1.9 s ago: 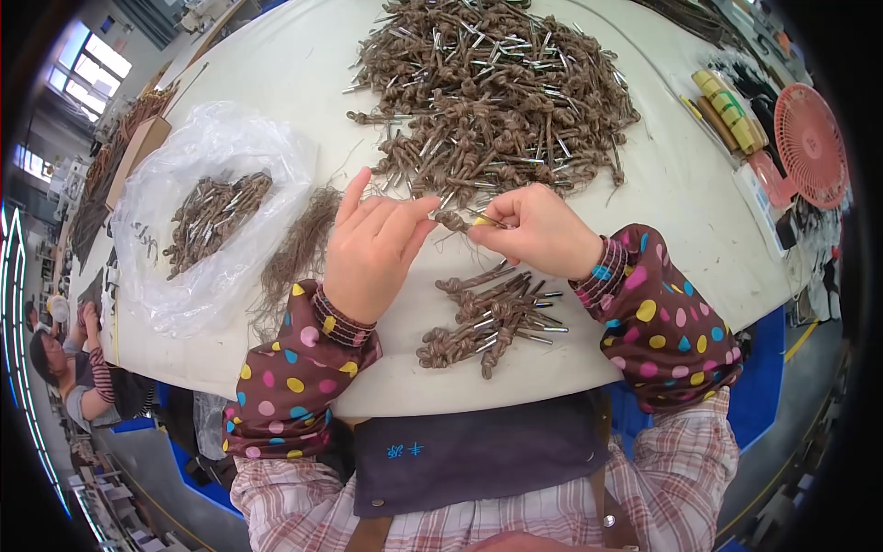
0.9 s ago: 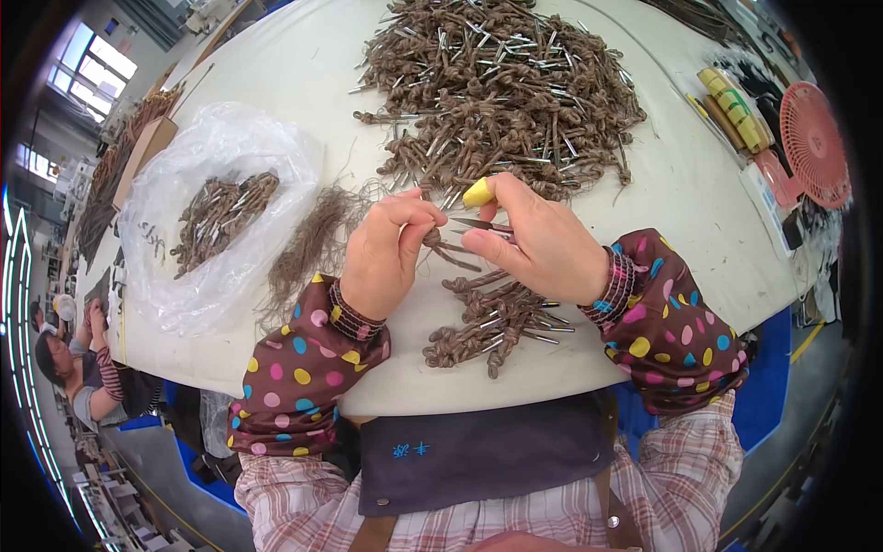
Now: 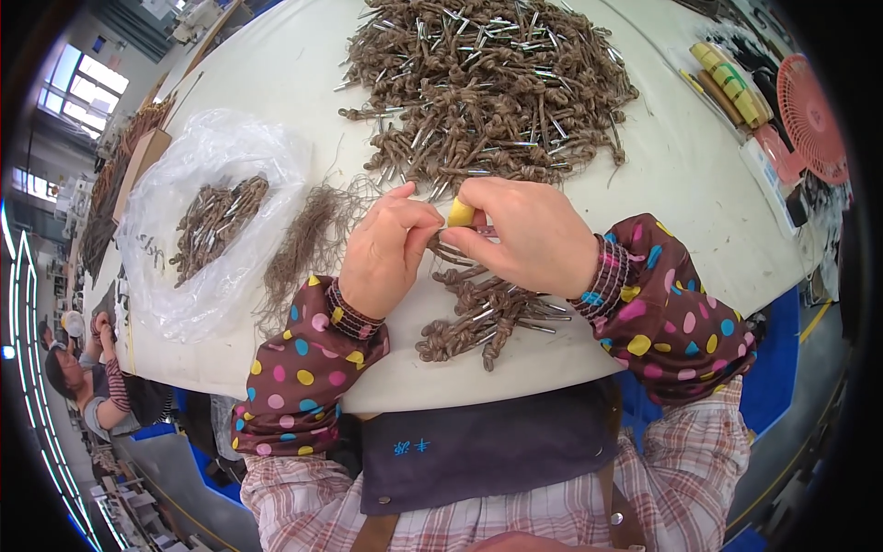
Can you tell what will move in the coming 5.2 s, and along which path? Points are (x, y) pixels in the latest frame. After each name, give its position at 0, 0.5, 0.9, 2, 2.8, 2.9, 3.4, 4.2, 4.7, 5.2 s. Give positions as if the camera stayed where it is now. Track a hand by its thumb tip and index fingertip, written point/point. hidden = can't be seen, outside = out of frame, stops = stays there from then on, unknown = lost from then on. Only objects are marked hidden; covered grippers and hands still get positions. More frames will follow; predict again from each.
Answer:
brown knotted cord with metal tips: (441, 247) (413, 222) (442, 223) (455, 245) (447, 229) (444, 255) (415, 236) (424, 245) (426, 248) (450, 241)
small metal thread snips: (479, 230) (470, 229) (492, 199) (491, 186) (482, 184) (480, 193) (499, 168) (479, 235) (480, 234) (490, 179)
left hand: (433, 221)/(428, 218) (381, 192)/(381, 187) (414, 225)/(432, 193) (389, 199)/(396, 206) (429, 230)/(432, 233) (429, 243)/(425, 249) (409, 220)/(408, 218) (418, 222)/(417, 222) (426, 228)/(421, 225) (432, 228)/(428, 219)
right hand: (456, 234)/(474, 218) (451, 240)/(462, 212) (480, 222)/(489, 208) (473, 213)/(471, 194) (464, 203)/(462, 182) (465, 212)/(460, 192) (464, 192)/(479, 149) (447, 241)/(474, 229) (451, 245)/(474, 230) (451, 210)/(454, 189)

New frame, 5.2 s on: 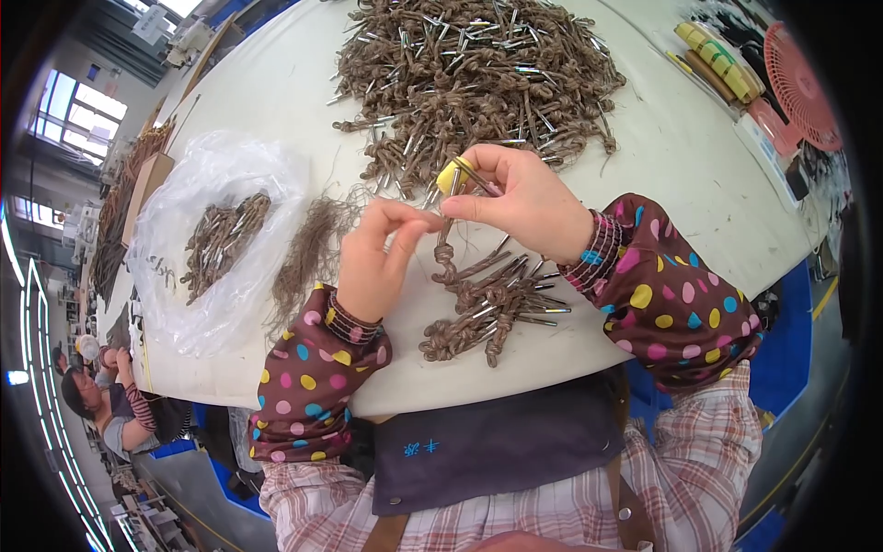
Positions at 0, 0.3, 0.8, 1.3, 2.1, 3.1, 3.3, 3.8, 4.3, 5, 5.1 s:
brown knotted cord with metal tips: (444, 243) (453, 237) (452, 239) (448, 236) (419, 238) (418, 249) (451, 275) (451, 275) hidden hidden hidden
small metal thread snips: (479, 179) (487, 171) (482, 173) (473, 183) hidden (475, 227) (478, 196) (497, 268) (534, 158) (503, 179) (495, 180)
brown knotted cord with metal tips: hidden hidden hidden hidden hidden hidden hidden hidden (510, 182) (486, 184) (477, 188)
left hand: (428, 231)/(422, 223) (386, 203)/(382, 175) (433, 236)/(432, 233) (437, 238)/(436, 227) (407, 220)/(412, 217) (411, 218)/(415, 218) (398, 206)/(406, 210) (444, 228)/(460, 208) (350, 268)/(361, 242) (404, 194)/(408, 176) (409, 197)/(412, 177)
right hand: (442, 212)/(445, 192) (452, 201)/(453, 181) (451, 206)/(453, 183) (446, 211)/(453, 186) (466, 173)/(467, 149) (441, 247)/(460, 221) (453, 228)/(462, 185) (488, 293)/(474, 255) (520, 168)/(520, 143) (497, 188)/(489, 157) (490, 190)/(480, 159)

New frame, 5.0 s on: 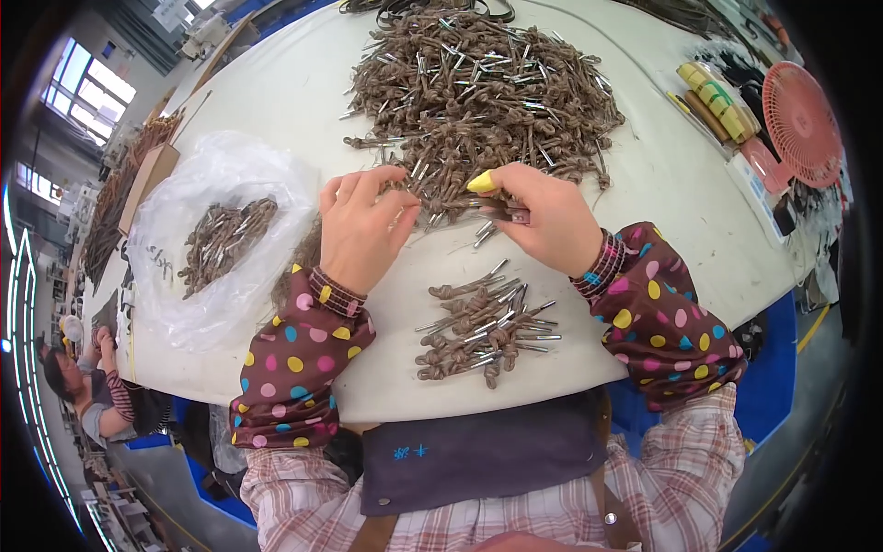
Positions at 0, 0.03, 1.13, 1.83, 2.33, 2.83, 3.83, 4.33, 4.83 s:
small metal thread snips: (502, 207) (495, 208) (491, 224) (510, 199) (491, 229) (507, 201) (496, 218) stops
brown knotted cord with metal tips: (486, 211) (477, 214) (446, 226) (459, 207) (445, 229) (454, 212) (447, 233) (452, 226) (444, 224)
left hand: (407, 214)/(412, 197) (411, 217)/(416, 198) (416, 236)/(425, 218) (399, 230)/(402, 214) (416, 238)/(429, 219) (411, 242)/(417, 233) (416, 237)/(423, 235) (423, 237)/(429, 216) (414, 231)/(416, 220)
right hand: (496, 215)/(491, 186) (490, 216)/(482, 187) (467, 238)/(469, 213) (477, 216)/(473, 199) (466, 242)/(467, 218) (477, 223)/(477, 202) (465, 241)/(463, 224) (470, 233)/(475, 214) (458, 236)/(458, 224)

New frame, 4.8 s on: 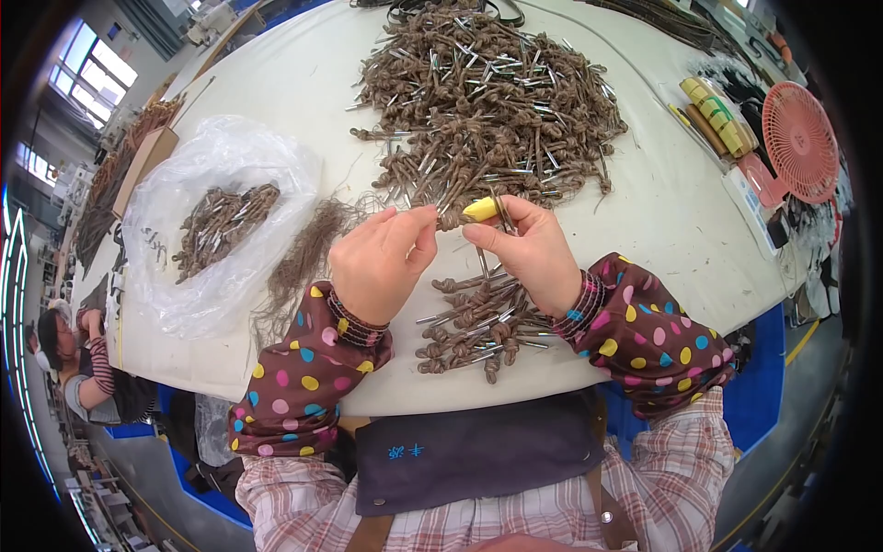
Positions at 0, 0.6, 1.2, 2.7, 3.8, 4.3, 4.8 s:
small metal thread snips: (504, 217) (475, 222) hidden (485, 213) (473, 219) (451, 224) (502, 193)
right hand: (466, 230)/(465, 219) (471, 233)/(487, 213) (479, 234)/(480, 234) (466, 224)/(487, 200) (460, 231)/(476, 212) (456, 235)/(472, 217) (470, 218)/(480, 200)

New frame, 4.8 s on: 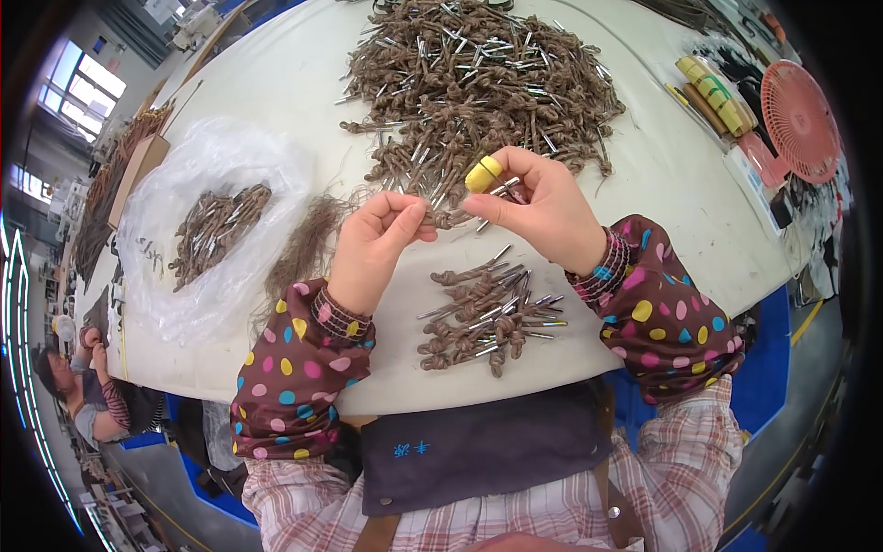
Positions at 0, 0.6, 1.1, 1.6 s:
brown knotted cord with metal tips: (448, 218) (462, 235) (461, 250) (460, 256)
left hand: (412, 205)/(419, 205) (433, 238)/(446, 223) (439, 246)/(446, 242) (442, 245)/(452, 246)
right hand: (466, 206)/(477, 188) (474, 215)/(484, 199) stops

